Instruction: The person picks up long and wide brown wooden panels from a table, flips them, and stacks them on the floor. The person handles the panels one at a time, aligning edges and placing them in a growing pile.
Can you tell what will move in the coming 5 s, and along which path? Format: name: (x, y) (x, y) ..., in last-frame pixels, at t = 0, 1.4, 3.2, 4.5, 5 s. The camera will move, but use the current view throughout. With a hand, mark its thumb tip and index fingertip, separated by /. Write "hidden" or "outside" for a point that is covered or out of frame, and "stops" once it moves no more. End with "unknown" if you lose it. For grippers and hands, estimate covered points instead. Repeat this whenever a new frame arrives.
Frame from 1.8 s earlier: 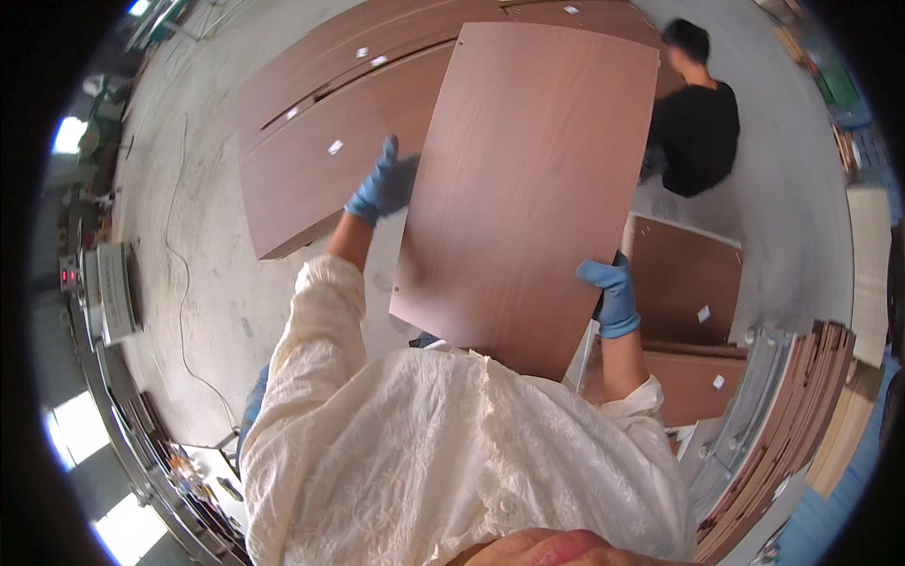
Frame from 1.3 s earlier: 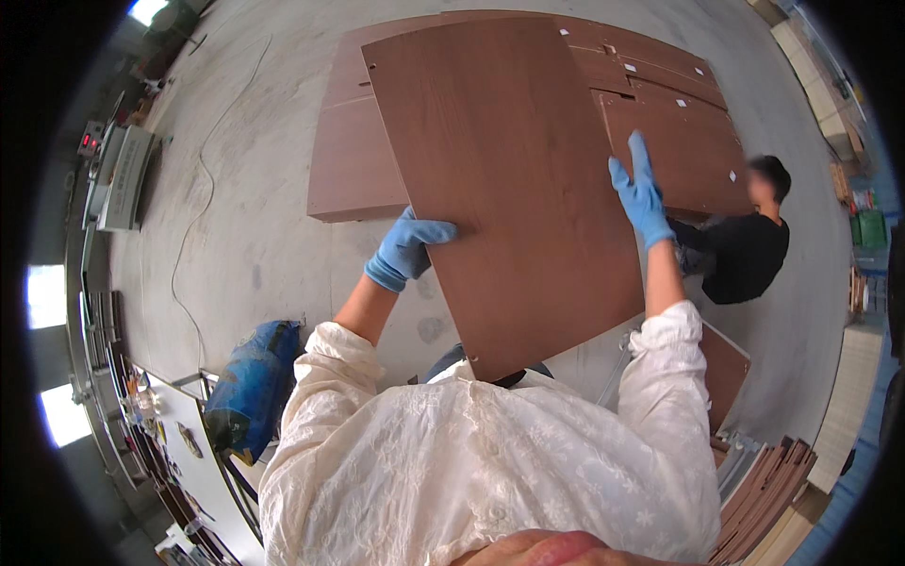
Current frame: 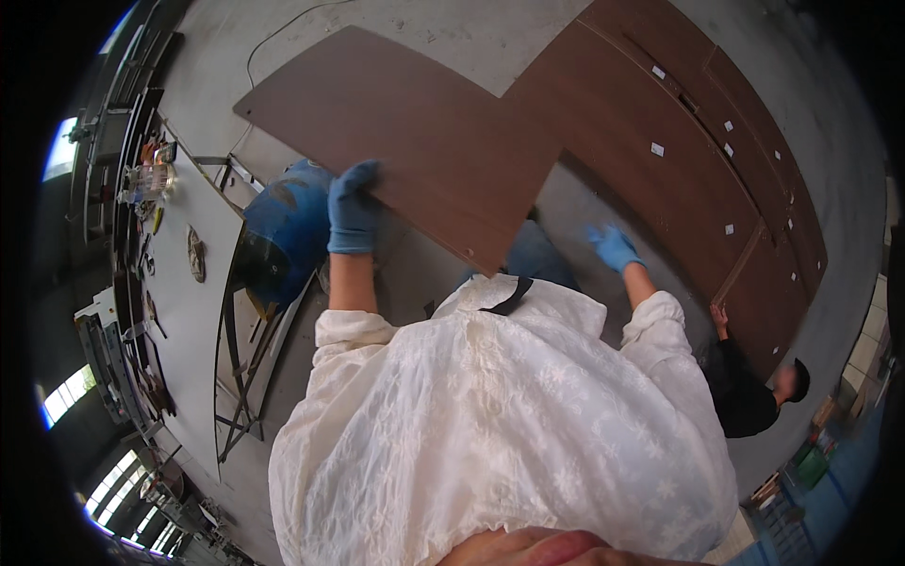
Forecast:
wide brown wooden panel: (410, 149) outside outside outside outside
left hand: (353, 173)/(363, 163) (306, 1)/(325, 10) unknown
right hand: (578, 220)/(592, 201) outside outside (652, 19)/(643, 18) (639, 4)/(644, 10)

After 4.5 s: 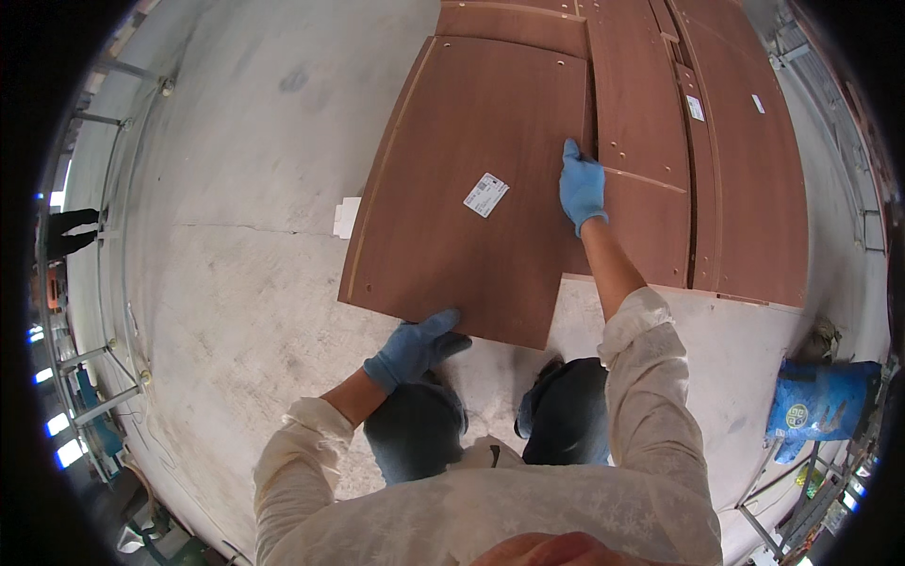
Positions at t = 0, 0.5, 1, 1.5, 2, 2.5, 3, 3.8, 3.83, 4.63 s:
wide brown wooden panel: (477, 184) (484, 185) (486, 191) (495, 163) (501, 159) (505, 152) (502, 156) (494, 165) (494, 165) (494, 151)
left hand: (451, 308)/(455, 297) (419, 297)/(426, 287) (406, 310)/(371, 251) (415, 291)/(382, 232) (422, 272)/(396, 218) (430, 262)/(403, 207) (435, 264)/(398, 211) (421, 263)/(404, 228) (421, 263)/(404, 228) (409, 228)/(397, 205)
right hand: (567, 144)/(558, 168) (563, 187)/(575, 169) (531, 292)/(529, 253) (529, 309)/(522, 263) (541, 288)/(531, 244) (549, 274)/(539, 233) (556, 270)/(545, 232) (555, 272)/(549, 232) (555, 272)/(548, 232) (569, 241)/(579, 200)

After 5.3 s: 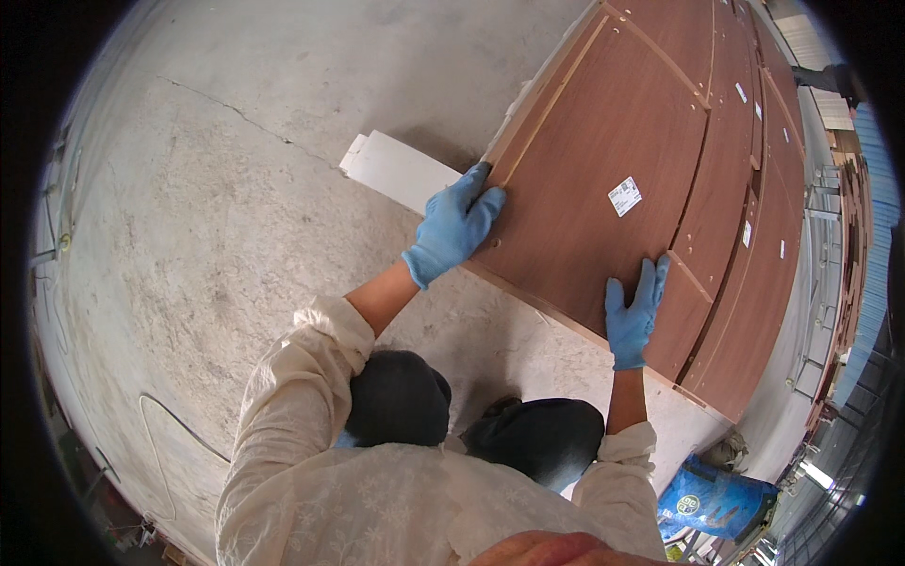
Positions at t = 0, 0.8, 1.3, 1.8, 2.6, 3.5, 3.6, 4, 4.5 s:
left hand: (498, 193)/(483, 167) (440, 257)/(446, 213) (459, 247)/(463, 218) (456, 244)/(461, 217) (456, 242)/(461, 214) (456, 240)/(463, 201) (485, 232)/(496, 184) (595, 191)/(600, 140) (590, 193)/(598, 140)
right hand: (616, 283)/(648, 262) (608, 290)/(635, 262) (565, 310)/(588, 282) (566, 311)/(585, 279) (548, 300)/(572, 269) (550, 301)/(571, 268) (548, 300)/(571, 270) (543, 303)/(566, 276) (664, 112)/(696, 109)

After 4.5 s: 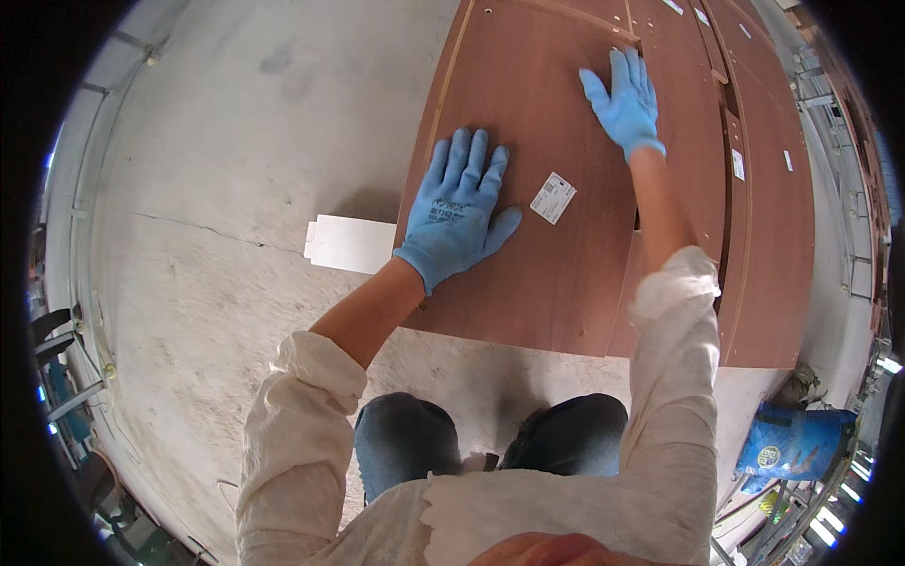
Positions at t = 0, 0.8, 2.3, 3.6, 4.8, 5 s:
wide brown wooden panel: (534, 181) (538, 167) (570, 195) (531, 201) (525, 230) (535, 203)
left hand: (514, 209)/(501, 148) (514, 217)/(500, 155) (432, 171)/(427, 161) (378, 319)/(375, 288) (383, 296)/(380, 275) (381, 298)/(378, 277)
right hand: (576, 74)/(615, 50) (389, 69)/(409, 63) (506, 60)/(536, 29) (539, 339)/(548, 301) (561, 333)/(569, 306) (563, 334)/(569, 307)

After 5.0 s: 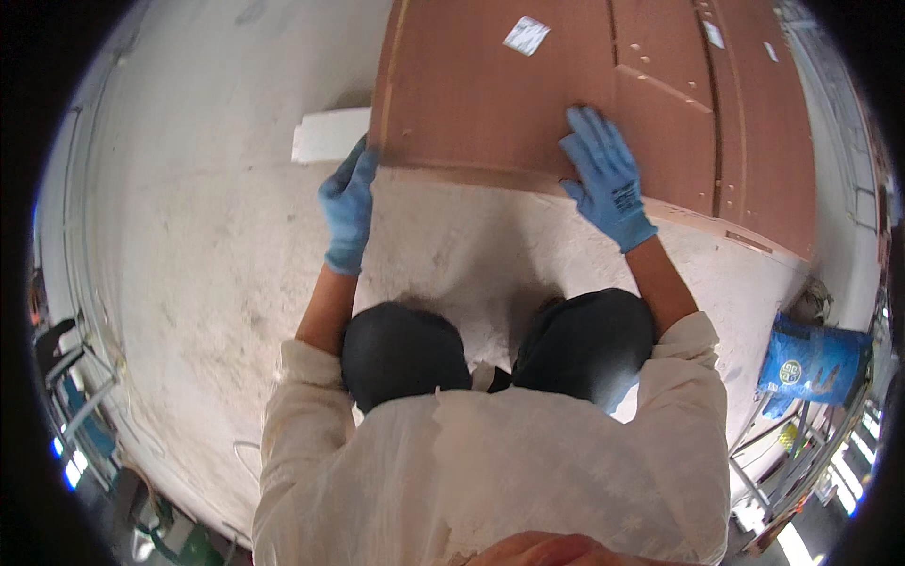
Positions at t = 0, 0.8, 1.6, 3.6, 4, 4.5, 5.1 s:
wide brown wooden panel: (509, 35) (525, 5) (525, 5) hidden hidden hidden hidden
left hand: (368, 156)/(365, 142) (416, 341)/(406, 288) (649, 545)/(644, 536) (879, 231)/(878, 227) (873, 214)/(872, 213) (882, 269)/(879, 267) (875, 325)/(874, 324)
right hand: (563, 178)/(564, 139) (589, 372)/(591, 338) (791, 429)/(752, 375) (865, 391)/(859, 389) (877, 343)/(871, 343) (881, 331)/(877, 331) (879, 335)/(876, 333)

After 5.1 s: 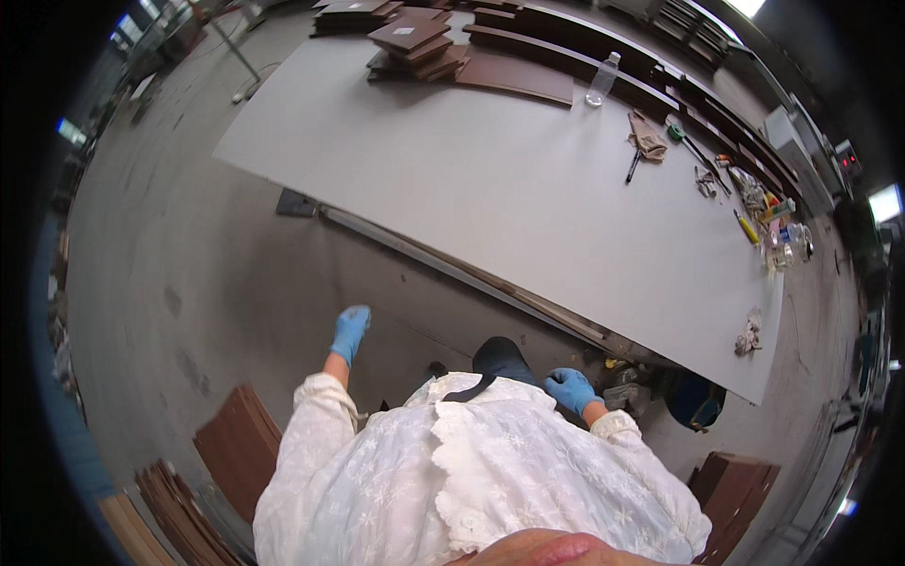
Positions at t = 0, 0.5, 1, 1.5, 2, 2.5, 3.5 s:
stack of small brown wooden panels: (413, 41) (413, 41) (417, 49) (418, 49) (416, 47) (415, 47) (397, 65)
left hand: (368, 310)/(369, 312) (397, 106)/(401, 115) (398, 47)/(409, 62) (403, 48)/(409, 62) (408, 49)/(416, 60) (408, 52)/(413, 57) (379, 71)/(390, 74)
right hand: (549, 382)/(551, 381) (510, 309)/(509, 310) (423, 271)/(425, 278) (413, 258)/(416, 267) (421, 218)/(430, 225) (432, 106)/(435, 113) (415, 99)/(422, 100)

